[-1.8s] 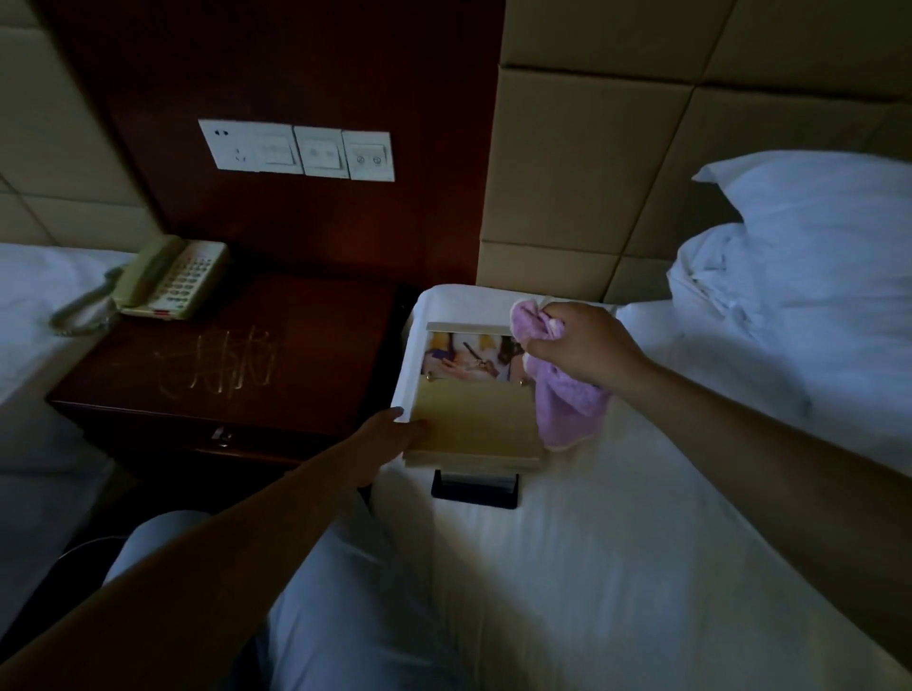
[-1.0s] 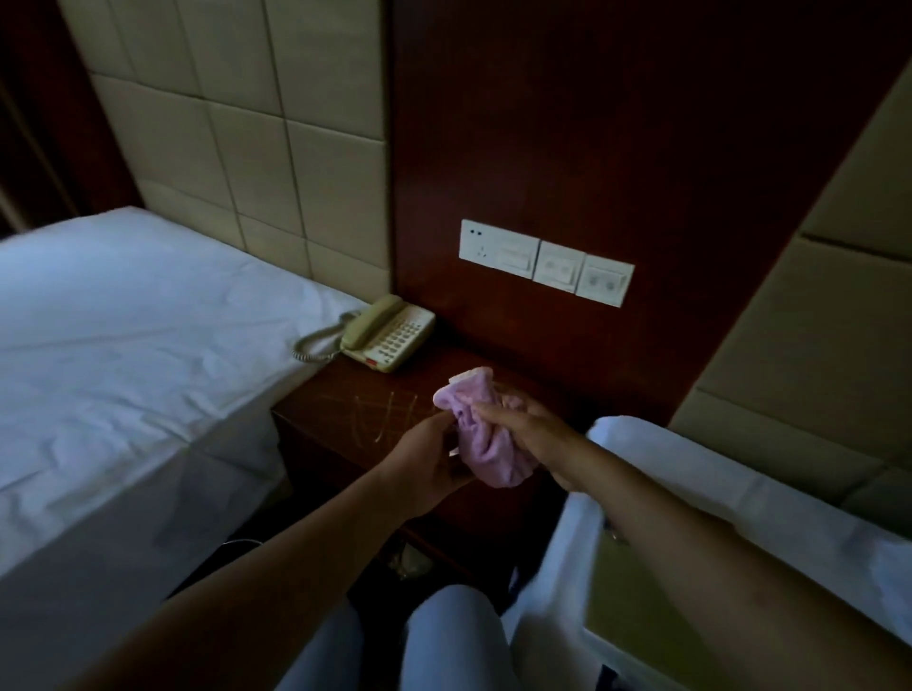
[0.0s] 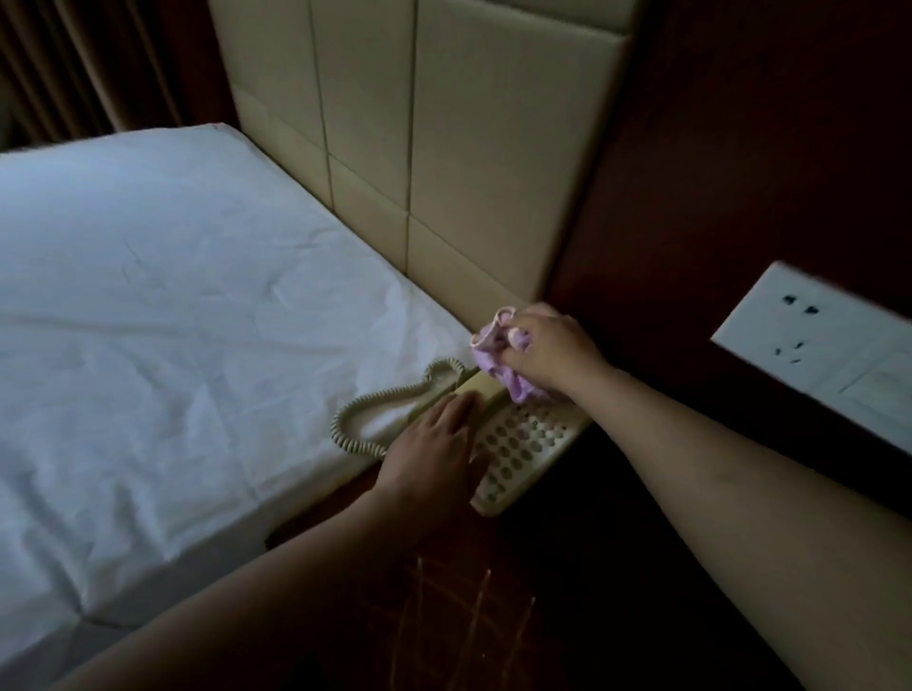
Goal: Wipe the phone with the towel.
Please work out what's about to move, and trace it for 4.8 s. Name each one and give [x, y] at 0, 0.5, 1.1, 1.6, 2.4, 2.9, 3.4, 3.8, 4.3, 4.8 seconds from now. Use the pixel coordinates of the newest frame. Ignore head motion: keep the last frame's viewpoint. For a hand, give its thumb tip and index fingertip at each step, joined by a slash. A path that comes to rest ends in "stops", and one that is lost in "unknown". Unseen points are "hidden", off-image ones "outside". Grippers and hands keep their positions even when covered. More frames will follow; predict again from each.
pink towel: [504, 356] [474, 374] [488, 347] [416, 429] [525, 390] [513, 403] [502, 451] [592, 416] [578, 465] [586, 447]
beige corded telephone: [510, 425] [496, 441] [494, 445] [524, 419] [495, 438] [496, 435] [523, 419] [513, 438] stops
left hand: [495, 447]/[480, 387] [480, 459]/[473, 406] [480, 468]/[472, 412] [385, 400]/[387, 375] [447, 448]/[481, 392] [443, 442]/[481, 392] [447, 475]/[470, 392] [500, 490]/[473, 390] [518, 500]/[469, 397] [516, 505]/[473, 389]
right hand: [494, 355]/[501, 337] [456, 353]/[489, 366] [472, 360]/[480, 345] [395, 483]/[389, 450] [499, 409]/[509, 423] [492, 433]/[486, 426] [448, 517]/[450, 501] [576, 461]/[581, 439] [542, 488]/[538, 480] [588, 405]/[589, 401]

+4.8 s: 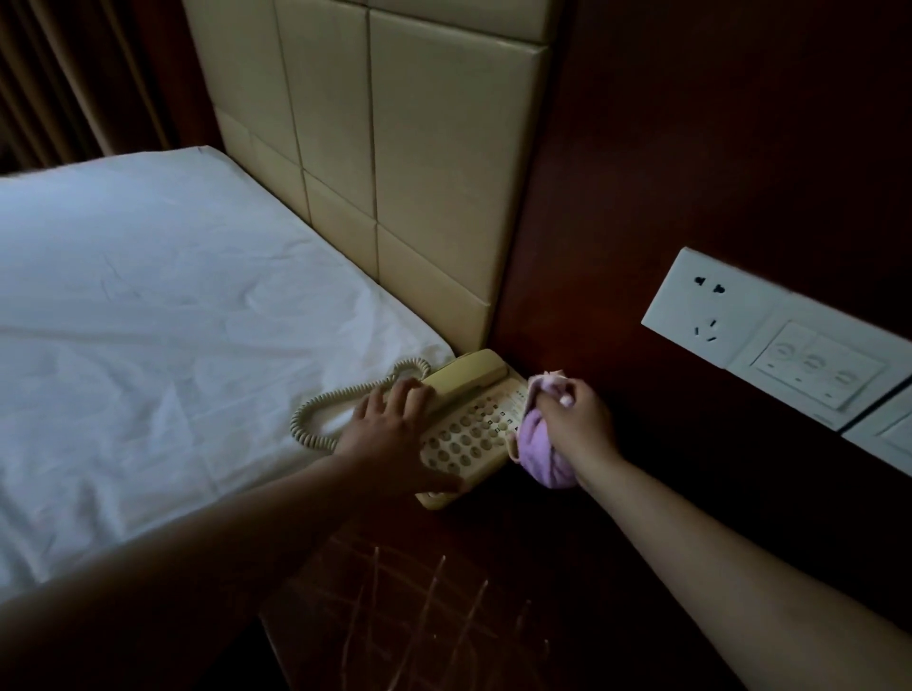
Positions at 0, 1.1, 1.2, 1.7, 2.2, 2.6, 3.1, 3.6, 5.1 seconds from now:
pink towel: [542, 435] [531, 430] [544, 453] [561, 471] [544, 494] [545, 495] [596, 455] [552, 454] [382, 448]
beige corded telephone: [463, 423] [449, 438] [450, 440] [453, 443] [466, 436] [469, 435] [483, 394] [481, 394] [436, 337]
left hand: [467, 487]/[431, 382] [454, 500]/[433, 390] [458, 500]/[433, 393] [429, 451]/[390, 438] [403, 405]/[410, 436] [425, 393]/[424, 415] [413, 371]/[426, 399] [398, 366]/[425, 415] [362, 320]/[387, 354]
right hand: [541, 393]/[544, 390] [509, 381]/[516, 402] [532, 413]/[535, 421] [544, 487]/[555, 429] [521, 539]/[545, 481] [538, 531]/[543, 484] [626, 413]/[592, 416] [574, 400]/[522, 375] [357, 471]/[382, 454]

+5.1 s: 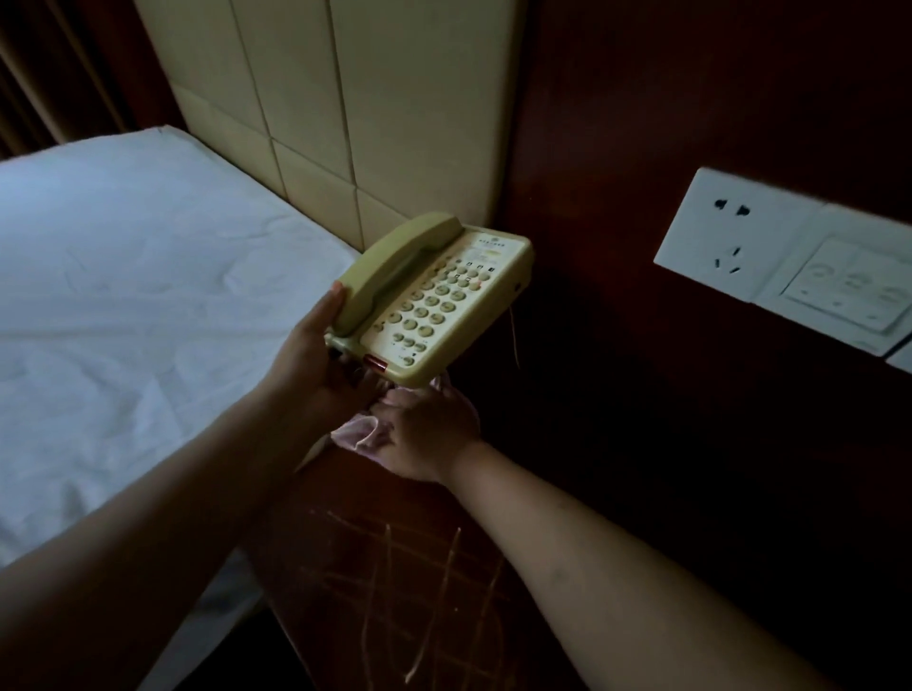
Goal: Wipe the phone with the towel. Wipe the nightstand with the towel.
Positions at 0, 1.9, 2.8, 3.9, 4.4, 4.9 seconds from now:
pink towel: [385, 425] [738, 617] [676, 505] [816, 581] outside outside
beige corded telephone: [430, 299] [468, 402] stops
left hand: [348, 287]/[379, 324] [716, 651]/[681, 537] [670, 557]/[660, 498] [810, 634]/[796, 570] outside outside
right hand: [360, 450]/[385, 430] outside/[726, 566] [657, 572]/[682, 503] [804, 658]/[816, 579] outside outside

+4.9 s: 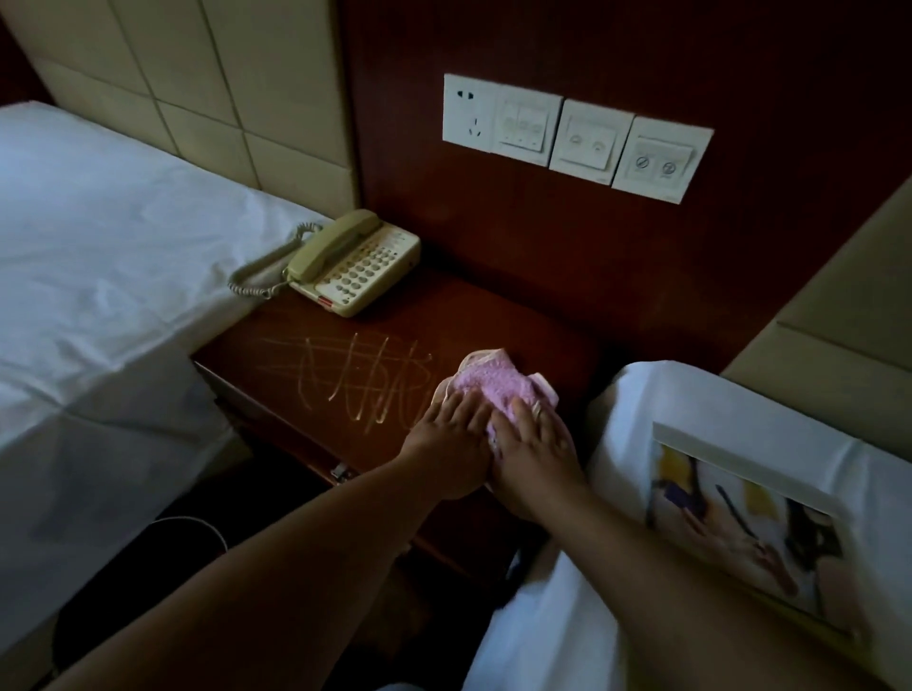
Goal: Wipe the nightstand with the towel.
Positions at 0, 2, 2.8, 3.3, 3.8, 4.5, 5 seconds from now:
pink towel: [497, 396] [312, 341] [291, 328] [295, 336] [272, 295] [263, 359] [262, 312]
left hand: [487, 447]/[489, 401] [323, 378]/[316, 355] [312, 365]/[305, 344] [311, 372]/[304, 355] [252, 333]/[260, 303] [277, 411]/[263, 374] [281, 348]/[260, 322]
right hand: [483, 454]/[496, 399] [320, 377]/[313, 368] [312, 367]/[293, 350] [324, 383]/[310, 367] [266, 328]/[265, 306] [272, 414]/[267, 387] [282, 350]/[268, 324]

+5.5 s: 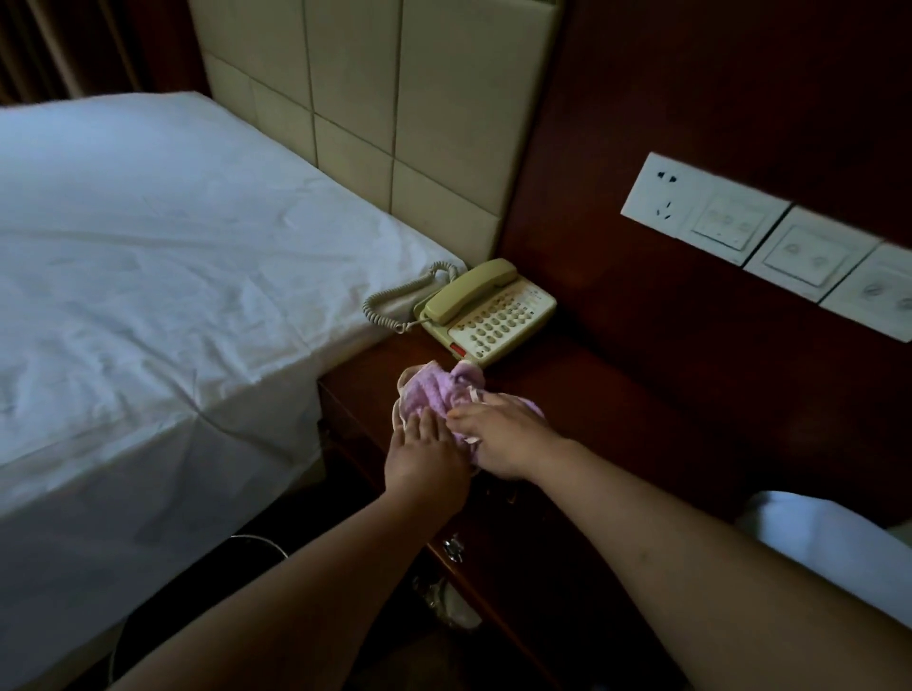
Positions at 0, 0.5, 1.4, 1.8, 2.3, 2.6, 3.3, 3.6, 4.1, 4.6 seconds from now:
pink towel: [445, 399] [452, 375] [617, 524] [601, 426] [538, 420] [538, 457] [484, 401] [516, 483] [466, 419] [416, 399]
left hand: [467, 455]/[446, 412] [488, 420]/[456, 393] [623, 615]/[612, 534] [587, 479]/[590, 434] [520, 472]/[519, 424] [526, 521]/[520, 462] [467, 450]/[462, 412] [502, 554]/[499, 492] [449, 471]/[449, 424] [396, 454]/[396, 413]
right hand: [460, 442]/[442, 416] [479, 412]/[460, 385] [622, 624]/[612, 579] [587, 480]/[591, 435] [523, 484]/[528, 428] [529, 523]/[527, 465] [477, 444]/[471, 407] [509, 545]/[503, 488] [456, 474]/[456, 422] [405, 445]/[403, 408]

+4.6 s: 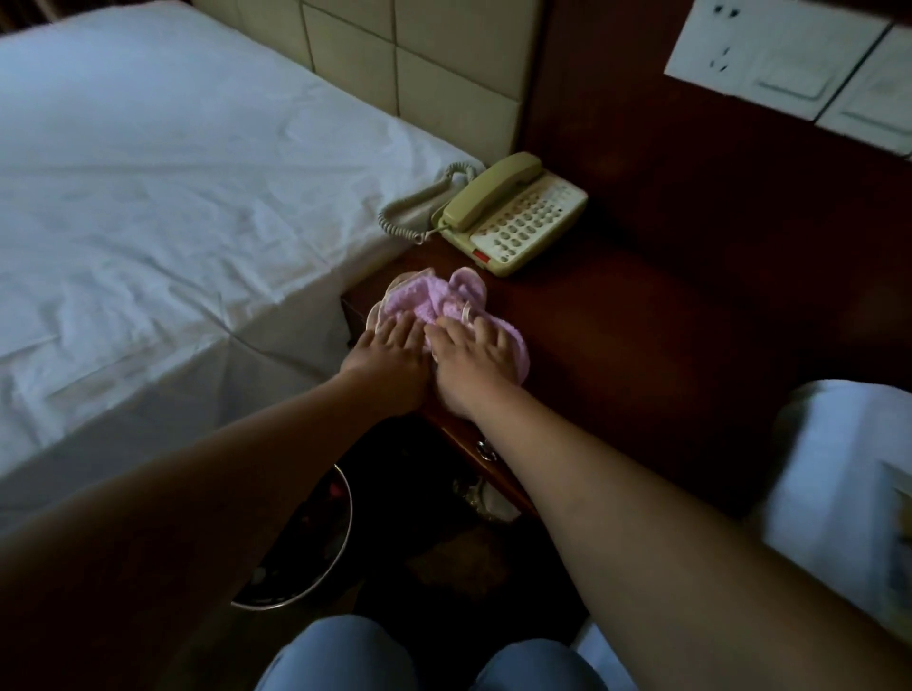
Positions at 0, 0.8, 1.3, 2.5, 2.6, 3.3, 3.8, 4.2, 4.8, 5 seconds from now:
pink towel: [442, 308] [667, 483] [727, 359] [659, 589] [627, 564] [519, 488] [455, 443] [416, 382] [389, 357] [374, 326]
left hand: [425, 363]/[423, 324] [660, 575]/[657, 494] [710, 410]/[708, 363] [613, 620]/[614, 601] [592, 586]/[594, 569] unknown
right hand: [434, 353]/[429, 318] [669, 590]/[653, 503] [721, 406]/[714, 374] [632, 663]/[630, 632] unknown

